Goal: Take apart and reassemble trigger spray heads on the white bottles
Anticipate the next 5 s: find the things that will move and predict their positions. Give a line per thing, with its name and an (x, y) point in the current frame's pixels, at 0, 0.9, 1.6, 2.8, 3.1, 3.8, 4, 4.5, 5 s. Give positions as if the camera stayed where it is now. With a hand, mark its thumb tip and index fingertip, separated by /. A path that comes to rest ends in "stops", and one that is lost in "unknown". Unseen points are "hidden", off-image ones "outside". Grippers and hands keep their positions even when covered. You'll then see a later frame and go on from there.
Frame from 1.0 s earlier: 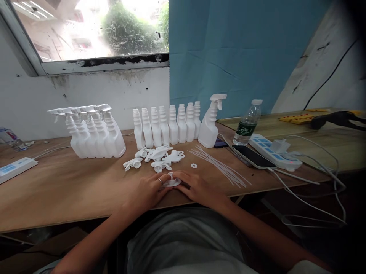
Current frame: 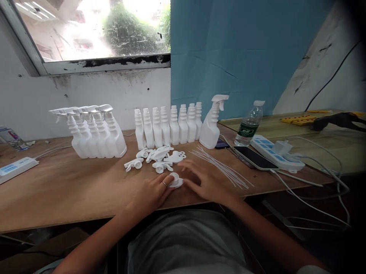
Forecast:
white trigger spray head: (175, 181) (176, 182) (175, 182) (175, 183) (175, 183) (174, 183) (174, 184) (175, 183) (184, 186)
thin plastic dip tube: hidden (223, 155) (191, 159) (181, 151) (180, 154) (179, 157) (174, 154) (173, 153) (194, 152)
left hand: (173, 188)/(172, 181) (173, 189)/(173, 174) (172, 189)/(173, 174) (172, 189)/(173, 173) (172, 189)/(174, 172) (172, 188)/(175, 172) (172, 188)/(174, 176) (173, 190)/(175, 169) (149, 128)/(143, 115)
right hand: (186, 179)/(179, 168) (224, 152)/(223, 154) (184, 167)/(183, 171) (171, 172)/(178, 177) (172, 170)/(178, 173) (172, 172)/(177, 176) (170, 174)/(178, 177) (186, 172)/(175, 169) (191, 180)/(183, 175)

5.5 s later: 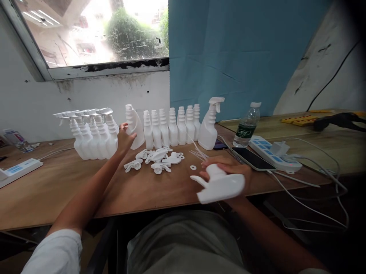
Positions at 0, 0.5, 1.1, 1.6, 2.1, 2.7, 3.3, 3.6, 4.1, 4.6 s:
white trigger spray head: (221, 186) (304, 202) (303, 196) hidden hidden (188, 129) (169, 123) stops
thin plastic dip tube: (198, 150) (217, 156) (210, 155) hidden hidden hidden hidden hidden hidden hidden
white ribbed-neck plastic bottle: (134, 129) (148, 139) (156, 144) (151, 142) (163, 152) (180, 169) (171, 165) stops
left hand: (136, 135)/(129, 125) (141, 145)/(145, 135) (146, 149)/(151, 138) (143, 148)/(148, 138) (154, 156)/(161, 146) (179, 167)/(173, 142) (167, 127)/(165, 121) (168, 127)/(161, 121) (166, 129)/(159, 122) (166, 129)/(158, 123)
right hand: (201, 174)/(210, 167) (254, 184)/(274, 167) (257, 183)/(274, 166) unknown

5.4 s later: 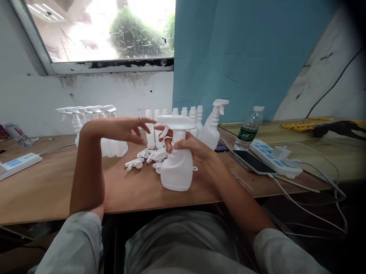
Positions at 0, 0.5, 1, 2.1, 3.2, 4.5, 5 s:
white trigger spray head: (177, 124) (175, 124) (158, 110) (116, 109) (114, 108) (117, 109) (117, 109)
white ribbed-neck plastic bottle: (177, 165) (176, 165) (164, 158) (125, 139) (121, 137) stops
white bottle with trigger sprayer: (88, 116) (88, 116) (88, 116) hidden (81, 132) (85, 135) (85, 135)
white bottle with trigger sprayer: (109, 147) (109, 147) (109, 147) (109, 147) (104, 142) (103, 135) (103, 135)
white bottle with trigger sprayer: (120, 146) (120, 146) (120, 146) (120, 146) (112, 137) (113, 135) (113, 135)
left hand: (145, 142)/(157, 124) (142, 137)/(152, 123) (159, 118)/(161, 103) (122, 112)/(121, 107) (120, 111)/(118, 105) (144, 163)/(142, 155) (159, 167)/(163, 158)
right hand: (173, 147)/(165, 139) (172, 146)/(167, 143) (178, 144)/(176, 131) (177, 169)/(172, 166) (177, 171)/(171, 167) (194, 169)/(188, 169) (194, 170)/(191, 168)

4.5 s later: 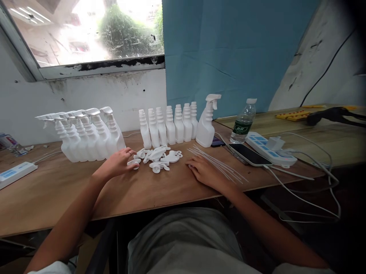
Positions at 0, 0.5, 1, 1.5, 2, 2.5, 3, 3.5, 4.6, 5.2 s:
white trigger spray head: (156, 154) (156, 154) (155, 163) (176, 184) (177, 187) (171, 184) stops
left hand: (140, 164)/(138, 156) (155, 167)/(159, 157) (148, 166)/(154, 157) (171, 192)/(174, 192) (172, 196)/(177, 195) (171, 194)/(172, 181) (168, 190)/(170, 182) (165, 189)/(170, 183) (168, 192)/(169, 184) (168, 192)/(172, 175)
right hand: (191, 166)/(185, 167) (191, 167)/(187, 165) (188, 169)/(189, 171) (178, 170)/(175, 169) (176, 175)/(172, 176) (174, 187)/(171, 183) (172, 188)/(168, 182) (172, 189)/(167, 180) unknown

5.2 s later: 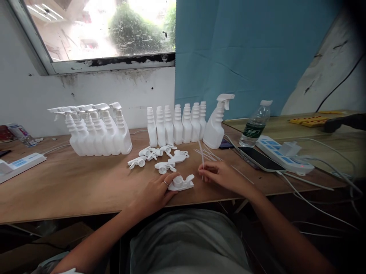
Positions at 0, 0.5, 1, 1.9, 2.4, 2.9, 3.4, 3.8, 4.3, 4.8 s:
white trigger spray head: (181, 183) (182, 186) (182, 186) (182, 186) (181, 186) (178, 186) (187, 174) (218, 157) (257, 162) (263, 168)
thin plastic dip tube: (202, 158) (189, 151) (189, 151) (189, 152) (179, 160) (157, 151) (184, 148) (203, 145) (225, 147) (203, 146)
white ribbed-neck plastic bottle: (152, 128) (152, 128) (152, 128) (152, 128) (152, 128) (152, 128) (152, 128) (152, 127) (147, 128) (149, 139)
left hand: (175, 191)/(179, 175) (178, 192)/(180, 175) (179, 192)/(181, 176) (179, 192)/(182, 176) (180, 192)/(179, 186) (179, 192)/(178, 187) (179, 179)/(178, 172) (158, 132)/(147, 120) (145, 139)/(143, 126) (144, 146)/(148, 133)
right hand: (199, 169)/(201, 172) (180, 170)/(184, 176) (177, 174)/(182, 180) (180, 176)/(181, 181) (176, 174)/(184, 179) (174, 179)/(184, 184) (188, 180)/(188, 172) (213, 159)/(216, 154) (251, 160)/(250, 157) (261, 170)/(258, 165)

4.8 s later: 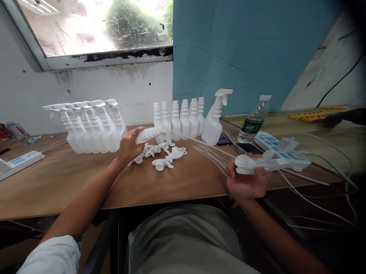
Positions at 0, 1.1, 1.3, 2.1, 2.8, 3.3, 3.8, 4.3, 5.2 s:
white trigger spray head: (259, 164) (216, 106) (186, 110) (162, 117) stops
white ribbed-neck plastic bottle: (146, 135) (184, 157) (178, 162) (167, 166) stops
left hand: (141, 143)/(145, 130) (167, 170)/(179, 149) (170, 173)/(177, 152) (152, 133)/(141, 106) (152, 133)/(144, 108) (152, 133)/(145, 110) (152, 135)/(146, 110) (148, 134)/(142, 110) (163, 168)/(162, 153)
right hand: (257, 166)/(254, 161) (204, 124)/(196, 124) (181, 119)/(176, 128) (171, 127)/(163, 133) (166, 129)/(166, 118) (164, 129)/(163, 115) (167, 128)/(162, 126) (156, 134)/(157, 135) (157, 137)/(156, 130)

